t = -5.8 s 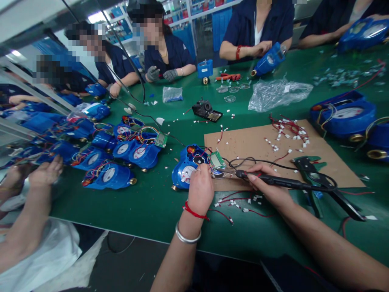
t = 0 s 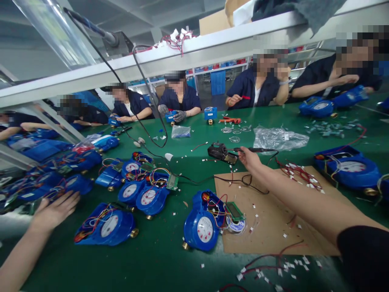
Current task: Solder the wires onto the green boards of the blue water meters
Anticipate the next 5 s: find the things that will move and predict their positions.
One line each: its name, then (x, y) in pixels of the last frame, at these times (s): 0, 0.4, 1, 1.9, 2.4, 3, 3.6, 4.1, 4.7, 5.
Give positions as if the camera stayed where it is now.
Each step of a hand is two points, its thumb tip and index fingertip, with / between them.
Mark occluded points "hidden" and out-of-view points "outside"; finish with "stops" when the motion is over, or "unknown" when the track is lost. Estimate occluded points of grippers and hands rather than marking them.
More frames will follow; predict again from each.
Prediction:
black soldering iron: (252, 150) (239, 150) stops
green and black wire stripper: hidden (387, 276) (387, 276) (387, 276) (387, 276) (387, 276) (387, 276) (387, 276) (368, 254) outside
green circuit board: (234, 211) (234, 211) (234, 211) (234, 211) (234, 211) (236, 209) (239, 219) stops
thin red and black meter wire: hidden hidden hidden hidden hidden hidden (220, 182) (257, 228) (262, 225) (253, 222)
right hand: (242, 147)/(239, 149) (234, 162)/(232, 161) outside (308, 269)/(287, 253) (316, 277)/(294, 265) (237, 223)/(232, 197) (238, 232)/(231, 208) (267, 230)/(257, 227) (367, 273)/(365, 239) outside/(369, 239)

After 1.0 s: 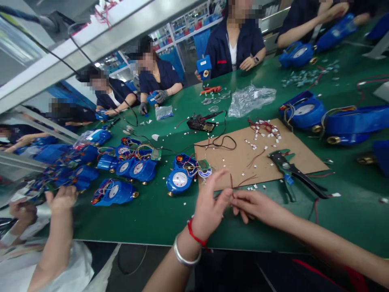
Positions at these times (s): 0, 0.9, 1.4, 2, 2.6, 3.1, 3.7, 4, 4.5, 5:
green and black wire stripper: (292, 173) (292, 173) (292, 173) (292, 173) (292, 173) (292, 173) (296, 172) (305, 156) (217, 172) (217, 169)
thin red and black meter wire: hidden hidden hidden hidden (184, 142) (202, 164) (206, 161) (201, 162) (206, 173) (208, 169)
left hand: (224, 183)/(225, 170) (191, 161)/(192, 165) (187, 154)/(190, 155) (188, 160)/(191, 158) (174, 150)/(178, 146) (200, 168)/(204, 167) (201, 167)/(205, 167) (199, 168)/(202, 167) (205, 171)/(208, 174) (207, 172)/(211, 174)
right hand: (233, 199)/(235, 209) (238, 183)/(229, 178) (243, 187)/(234, 184) (203, 171)/(201, 154) (205, 176)/(198, 161) (206, 163)/(204, 164) (294, 184)/(298, 163) (305, 169)/(286, 158) (215, 185)/(210, 180) (213, 177)/(221, 188)

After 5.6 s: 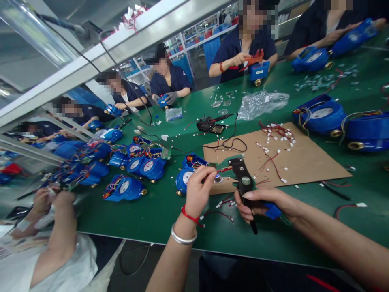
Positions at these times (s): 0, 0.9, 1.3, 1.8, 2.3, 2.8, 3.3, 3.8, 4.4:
green and black wire stripper: (246, 185) (253, 184) (282, 171) stops
thin red and black meter wire: (219, 172) (216, 177) (214, 182) (215, 185) (216, 184) (218, 183) (218, 185) (219, 184) (220, 181)
left hand: (216, 173)/(218, 177) (214, 180)/(217, 181) (211, 187)/(214, 183) (213, 190)/(214, 187) (215, 189)/(217, 186) (216, 187)/(218, 187) (215, 189)/(219, 186) (218, 189)/(221, 187) (218, 187)/(221, 187)
right hand: (245, 196)/(239, 204) (250, 192)/(248, 196) (279, 177)/(283, 161) (237, 173)/(237, 175) (225, 185)/(225, 187) (226, 183)/(226, 184) (227, 183)/(226, 185) (233, 184)/(225, 181) (222, 130)/(221, 129)

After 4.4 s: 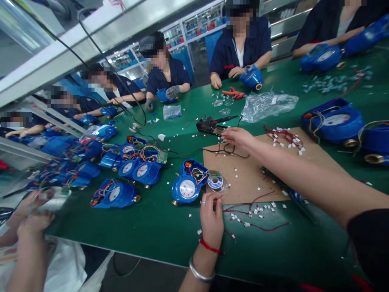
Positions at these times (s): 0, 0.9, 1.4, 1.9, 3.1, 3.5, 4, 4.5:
black soldering iron: (222, 120) (280, 162) (277, 189) (276, 188) (277, 189) (279, 188) (276, 190) (275, 190)
right hand: (224, 134)/(223, 133) (266, 160)/(268, 159) (254, 190)/(254, 188) (253, 191)/(254, 189) (254, 191)/(255, 189) (256, 190)/(256, 188) (254, 192)/(254, 190) (253, 193)/(253, 191)

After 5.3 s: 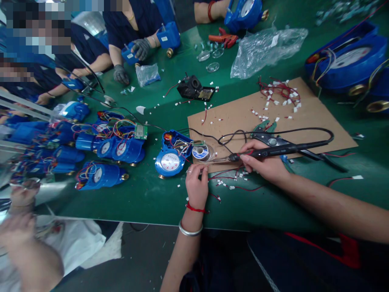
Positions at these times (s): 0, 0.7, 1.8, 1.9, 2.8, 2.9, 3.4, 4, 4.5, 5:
black soldering iron: (264, 152) (208, 145) (209, 151) stops
thin red and black meter wire: (208, 165) (199, 176) (192, 154) (193, 153) (188, 152) (196, 159) (189, 151) stops
left hand: (206, 169)/(208, 169) (194, 182)/(203, 175) (191, 157)/(197, 153) (191, 157)/(197, 153) (185, 157)/(189, 152) (192, 164)/(197, 160) (187, 156)/(191, 151) (187, 163)/(195, 159) (190, 156)/(194, 151) (190, 155)/(193, 155)
right hand: (241, 158)/(242, 155) (200, 148)/(196, 133) (206, 153)/(196, 144) stops

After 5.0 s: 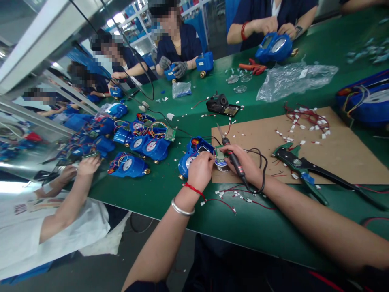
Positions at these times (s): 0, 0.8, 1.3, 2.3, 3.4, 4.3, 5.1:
black soldering iron: (233, 158) (243, 155) (269, 180) (260, 184) (223, 161) (242, 163) (272, 173)
right hand: (228, 161)/(222, 151) (233, 159)/(231, 140) (248, 175)/(251, 168) (239, 179)/(240, 173) (221, 162)/(211, 149) (230, 161)/(227, 149) (248, 167)/(251, 166)

